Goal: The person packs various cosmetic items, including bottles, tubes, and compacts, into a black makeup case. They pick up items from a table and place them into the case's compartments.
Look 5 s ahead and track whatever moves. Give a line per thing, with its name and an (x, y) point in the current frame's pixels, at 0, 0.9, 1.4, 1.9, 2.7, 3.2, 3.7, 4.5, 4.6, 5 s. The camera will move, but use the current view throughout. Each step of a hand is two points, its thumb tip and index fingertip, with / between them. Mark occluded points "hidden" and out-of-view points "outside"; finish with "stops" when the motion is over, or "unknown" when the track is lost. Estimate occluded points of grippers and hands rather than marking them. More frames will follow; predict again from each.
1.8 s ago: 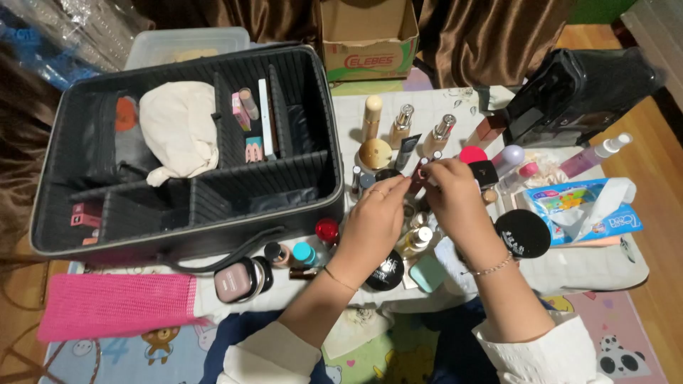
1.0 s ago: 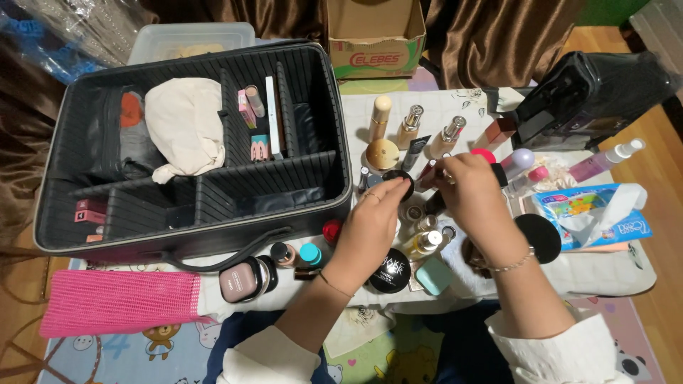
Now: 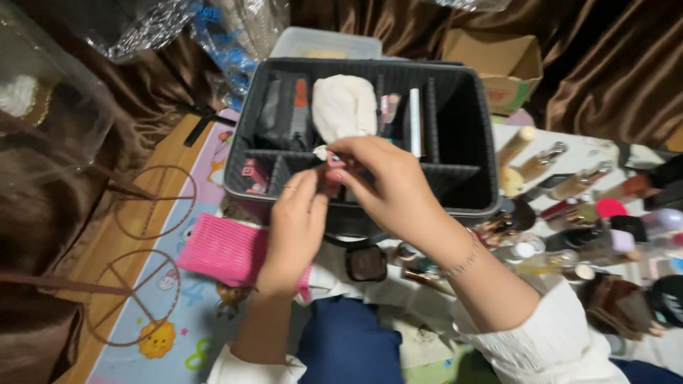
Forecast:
pink square lip cream tube: (334, 171) (256, 158) (262, 170) (261, 172) (254, 167) (267, 171) stops
left hand: (322, 195)/(329, 170) (235, 190)/(236, 166) (233, 188)/(238, 167) (237, 189)/(233, 166) (234, 192)/(231, 164) (332, 204)/(329, 176) (487, 234)/(500, 212) (490, 229)/(511, 209) (480, 240)/(502, 209) (469, 221)/(485, 203)
right hand: (332, 175)/(327, 151) (259, 165)/(251, 151) (270, 176)/(262, 162) (269, 176)/(264, 163) (267, 174)/(261, 155) (356, 210)/(347, 193) (558, 235)/(553, 218) (597, 227)/(590, 216) (594, 225)/(587, 215) (570, 223)/(565, 205)

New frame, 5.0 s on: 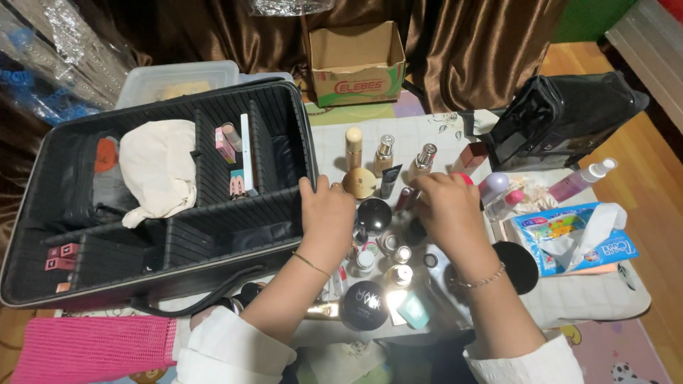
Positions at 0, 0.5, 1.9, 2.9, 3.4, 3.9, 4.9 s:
red lip tint with silver cap: (416, 195) (411, 195) (65, 246) (25, 248) (76, 249) (79, 252) hidden
nude lip tint with silver cap: hidden hidden outside (26, 273) (12, 281) (8, 283) (48, 255)
left hand: (332, 228)/(341, 207) (336, 226)/(341, 204) outside (25, 274)/(14, 264) (13, 283)/(0, 270) (7, 284)/outside outside
right hand: (419, 205)/(409, 189) (416, 203)/(411, 192) (78, 240)/(80, 219) (38, 251)/(35, 237) (86, 246)/(83, 236) (89, 250)/(91, 238) (43, 270)/(34, 257)

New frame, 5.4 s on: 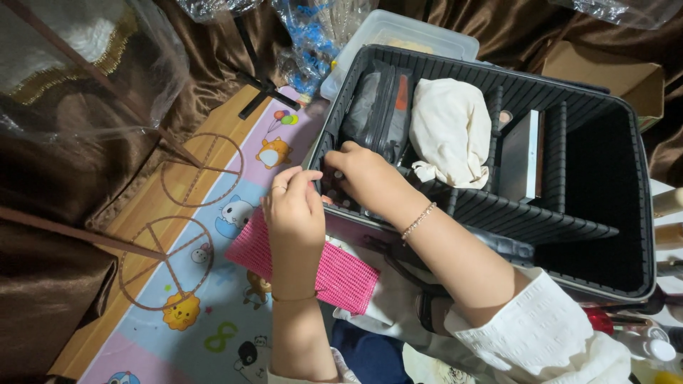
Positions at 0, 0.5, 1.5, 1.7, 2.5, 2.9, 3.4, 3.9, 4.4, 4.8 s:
mauve lip tint with silver cap: hidden hidden hidden hidden outside outside outside outside outside (677, 264)
left hand: (311, 188)/(321, 176) (321, 189)/(328, 172) (601, 295)/(627, 255) (637, 318)/(669, 289) outside outside outside outside outside (612, 278)/(637, 240)
right hand: (345, 184)/(328, 169) (351, 177)/(341, 169) (647, 315)/(646, 272) outside outside outside outside outside outside (637, 287)/(653, 257)

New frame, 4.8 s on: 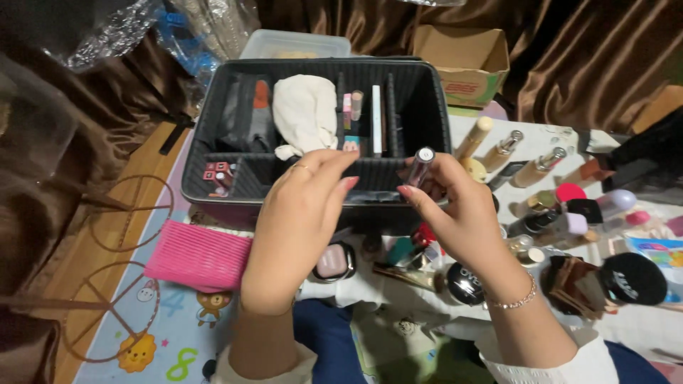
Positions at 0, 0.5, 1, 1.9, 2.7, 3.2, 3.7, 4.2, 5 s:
mauve lip tint with silver cap: (419, 169) (302, 163) (225, 112) (220, 164) (215, 168) (218, 175) (217, 178) (215, 182) hidden
left hand: (349, 188)/(353, 156) (308, 182)/(306, 161) (182, 183)/(175, 167) (208, 186)/(204, 172) (199, 188)/(196, 171) (200, 188)/(198, 172) (201, 184)/(199, 166) (353, 247)/(355, 216) (420, 282)/(422, 263)
right hand: (406, 194)/(409, 169) (309, 186)/(316, 160) (229, 132)/(237, 99) (229, 178)/(231, 160) (227, 180)/(228, 167) (229, 180)/(233, 176) (250, 175)/(242, 166) (397, 235)/(387, 214) (424, 267)/(440, 259)

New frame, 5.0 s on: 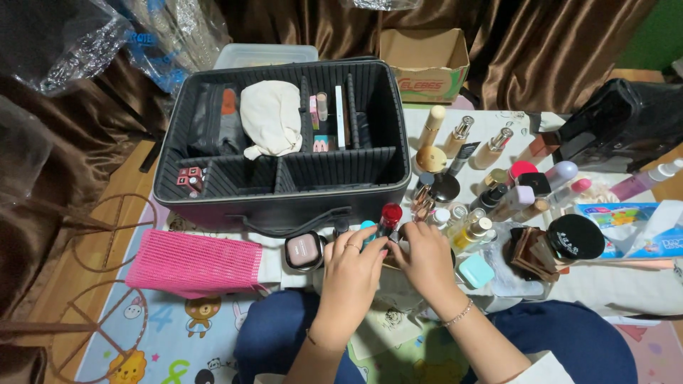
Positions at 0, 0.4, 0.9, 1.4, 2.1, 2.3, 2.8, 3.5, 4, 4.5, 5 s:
dark square lipstick: hidden (396, 239) (357, 231) (247, 160) (157, 150) (158, 151) (157, 158) (158, 164) (175, 178) (179, 183) hidden
left hand: (384, 255)/(385, 238) (391, 268)/(390, 232) (351, 256)/(352, 225) (214, 192)/(197, 169) (161, 197)/(158, 187) (161, 199)/(166, 193) stops
right hand: (393, 245)/(406, 236) (394, 249)/(405, 236) (353, 242)/(363, 224) (245, 165)/(251, 149) (159, 154)/(157, 135) (164, 155)/(161, 139) (165, 161)/(164, 147) (161, 166)/(164, 152) (182, 185)/(173, 173) (188, 185)/(184, 178) (192, 190)/(189, 200)

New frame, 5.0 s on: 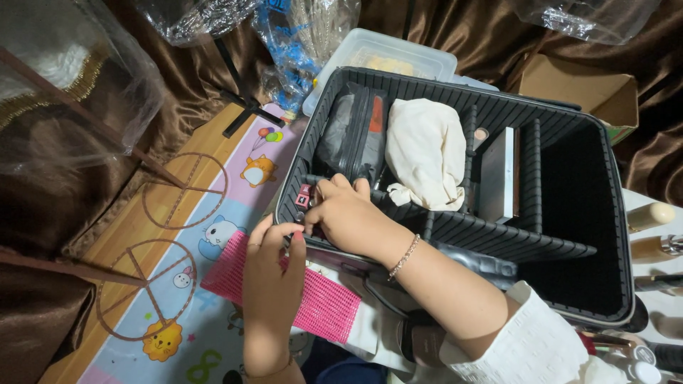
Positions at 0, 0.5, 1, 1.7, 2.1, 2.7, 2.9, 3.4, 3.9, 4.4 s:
red lip gloss with gold cap: hidden hidden hidden outside outside outside outside (529, 284) (539, 291) (681, 348)
left hand: (300, 241)/(301, 233) (300, 241)/(301, 230) (455, 297)/(458, 264) outside (626, 339)/(631, 349) (642, 347)/(637, 349) outside (542, 292)/(560, 278) (568, 312)/(593, 302) (673, 353)/outside
right hand: (320, 225)/(312, 234) (329, 216)/(317, 221) (485, 264)/(456, 255) outside outside outside outside (548, 305)/(525, 278) (547, 308)/(526, 280) (655, 330)/(653, 302)

